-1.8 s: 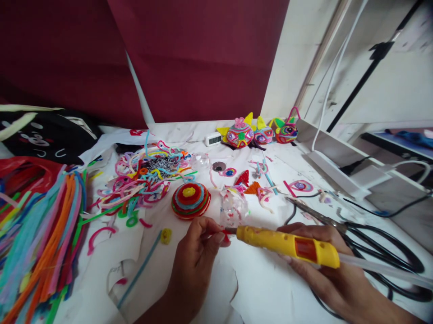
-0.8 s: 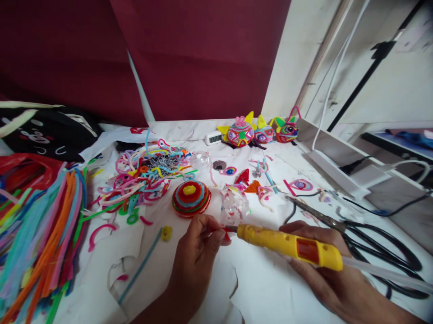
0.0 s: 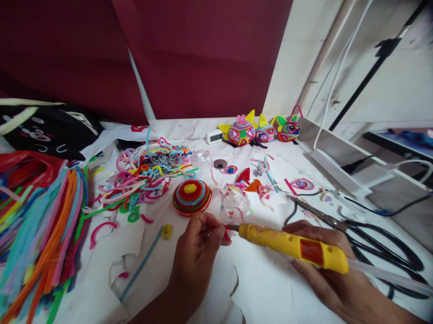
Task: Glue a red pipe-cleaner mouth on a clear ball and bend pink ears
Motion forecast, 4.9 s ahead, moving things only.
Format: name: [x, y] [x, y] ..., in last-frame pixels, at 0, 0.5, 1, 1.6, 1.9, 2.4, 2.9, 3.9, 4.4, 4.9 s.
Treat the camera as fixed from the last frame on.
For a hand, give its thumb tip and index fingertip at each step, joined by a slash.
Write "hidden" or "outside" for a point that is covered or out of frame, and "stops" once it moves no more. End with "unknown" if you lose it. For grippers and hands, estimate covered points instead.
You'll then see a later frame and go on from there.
yellow hot glue gun: [292, 246] [294, 247] [296, 247] [299, 236] [294, 216] [272, 247] [255, 260] stops
clear plastic ball with red pipe cleaner: [234, 209] [232, 209] [229, 209] [224, 208] [220, 206] [215, 206] [219, 212] [223, 219] [225, 224] [226, 221]
left hand: [221, 225]/[219, 228] [221, 224]/[217, 228] [218, 221]/[211, 225] [215, 217]/[204, 210] [211, 215]/[202, 206] [204, 214]/[197, 202] [210, 220]/[202, 205] [215, 222]/[210, 207] stops
right hand: [296, 258]/[297, 239] [296, 261]/[297, 238] [299, 258]/[301, 239] [293, 250]/[296, 233] [291, 233]/[290, 219] [274, 260]/[275, 249] [234, 226]/[237, 200] [231, 218]/[237, 198] [230, 217]/[233, 197] [227, 217]/[231, 196]

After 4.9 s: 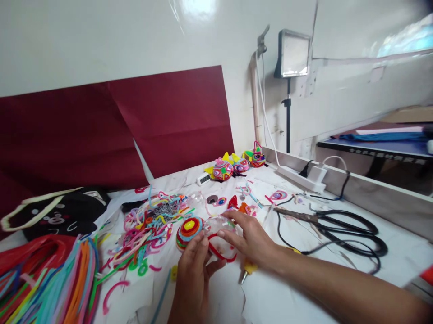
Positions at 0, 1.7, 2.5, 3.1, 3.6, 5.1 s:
left hand: [213, 238]/[206, 231] [216, 234]/[210, 232] [214, 235]/[212, 232] [214, 238]/[214, 234] stops
right hand: [219, 232]/[221, 218] [223, 234]/[222, 216] stops

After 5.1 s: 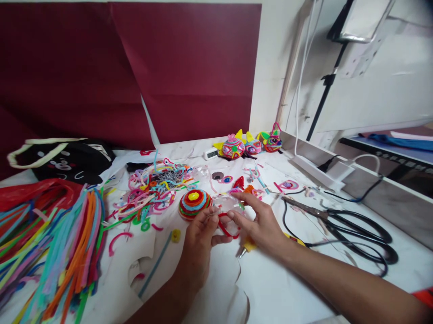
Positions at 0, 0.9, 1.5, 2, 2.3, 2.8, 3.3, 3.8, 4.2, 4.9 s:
clear plastic ball with red pipe cleaner: [228, 216] [227, 216] [227, 216] [226, 216] [226, 216] [226, 214] [221, 204] [210, 190] [223, 188] [234, 188]
left hand: [221, 214]/[219, 210] [221, 215]/[218, 210] [224, 214]/[218, 211] [225, 214]/[217, 211] [224, 214]/[216, 211] [220, 211]/[216, 211] [206, 205]/[203, 206] [192, 200]/[195, 197] [216, 192]/[208, 188] [237, 193]/[227, 189]
right hand: [231, 211]/[232, 196] [230, 213]/[231, 196] [230, 214]/[230, 197] [230, 216]/[231, 197] [230, 214]/[230, 197] [231, 215]/[229, 195] [257, 185]/[243, 184] [238, 200]/[236, 203] [244, 204]/[242, 192] [245, 196]/[245, 194]

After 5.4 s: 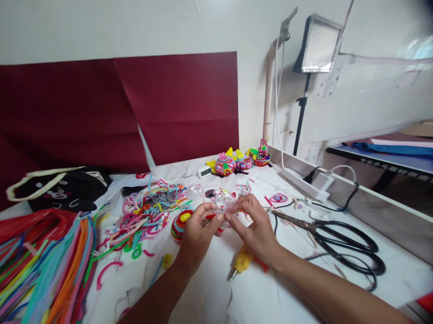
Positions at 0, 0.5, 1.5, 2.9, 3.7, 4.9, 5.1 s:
clear plastic ball with red pipe cleaner: [220, 209] [222, 208] [225, 208] [242, 221] [237, 212] [228, 219] [228, 221]
left hand: [225, 214]/[217, 209] [228, 222]/[218, 204] [224, 219]/[217, 203] [237, 221]/[234, 224] [231, 210]/[232, 217] [227, 215]/[226, 228] [226, 218]/[225, 229]
right hand: [229, 215]/[230, 215] [230, 212]/[233, 213] [229, 213]/[235, 197] [242, 226]/[241, 209] [236, 216]/[231, 203] [231, 223]/[220, 212] [230, 225]/[218, 214]

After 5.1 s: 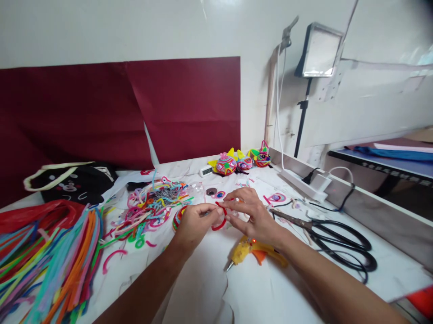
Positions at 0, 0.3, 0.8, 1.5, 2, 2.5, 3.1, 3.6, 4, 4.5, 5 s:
yellow hot glue gun: [249, 248] [249, 248] [249, 248] [249, 248] [251, 247] [238, 239] [228, 251] stops
clear plastic ball with red pipe cleaner: [226, 213] [223, 219] [215, 222] [209, 219] [211, 221] [210, 221] [211, 221] [211, 223] [210, 220] [208, 222] [208, 223]
large black-handled scissors: [320, 232] [320, 232] [320, 232] [320, 232] [320, 232] [320, 232] [316, 231] [319, 227] [301, 234] [270, 247] [267, 249]
left hand: [224, 210]/[223, 221] [218, 216]/[219, 223] [210, 223]/[212, 226] [204, 218]/[205, 221] [206, 220]/[207, 223] [205, 221]/[207, 224] [205, 220]/[207, 222] [205, 220]/[208, 224] [206, 223]/[210, 225] [206, 224]/[210, 230] [206, 225]/[210, 231]
right hand: [228, 218]/[217, 207] [224, 223]/[214, 213] [221, 223]/[215, 211] [272, 223]/[262, 224] [276, 258]/[264, 244] [265, 248]/[251, 235] [329, 233]/[315, 223] [341, 235]/[322, 214] unknown

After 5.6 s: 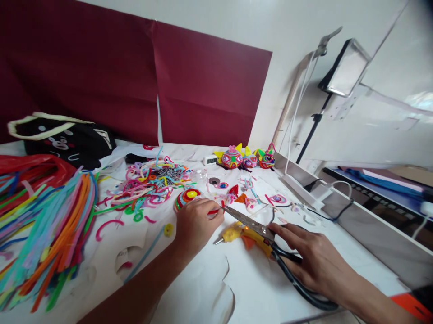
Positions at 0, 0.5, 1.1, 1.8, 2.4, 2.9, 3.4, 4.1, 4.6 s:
clear plastic ball with red pipe cleaner: [217, 207] [217, 207] [217, 207] [219, 205] [222, 208] [227, 211] [228, 217] stops
large black-handled scissors: [275, 241] [274, 241] [276, 240] [286, 247] [330, 253] [323, 246] [326, 244] stops
left hand: [216, 209]/[218, 217] [217, 210]/[217, 216] [216, 209]/[217, 216] [217, 207]/[219, 212] [218, 204]/[217, 209] [221, 203]/[219, 214] [224, 209]/[224, 215] [229, 209]/[227, 219] [227, 211]/[228, 199]
right hand: [277, 251]/[266, 228] [281, 246]/[269, 227] [283, 240]/[270, 224] [276, 251]/[268, 247] [320, 250]/[312, 236] [329, 240]/[315, 230] [235, 218]/[229, 209] [236, 217]/[231, 212] [237, 217]/[232, 212]

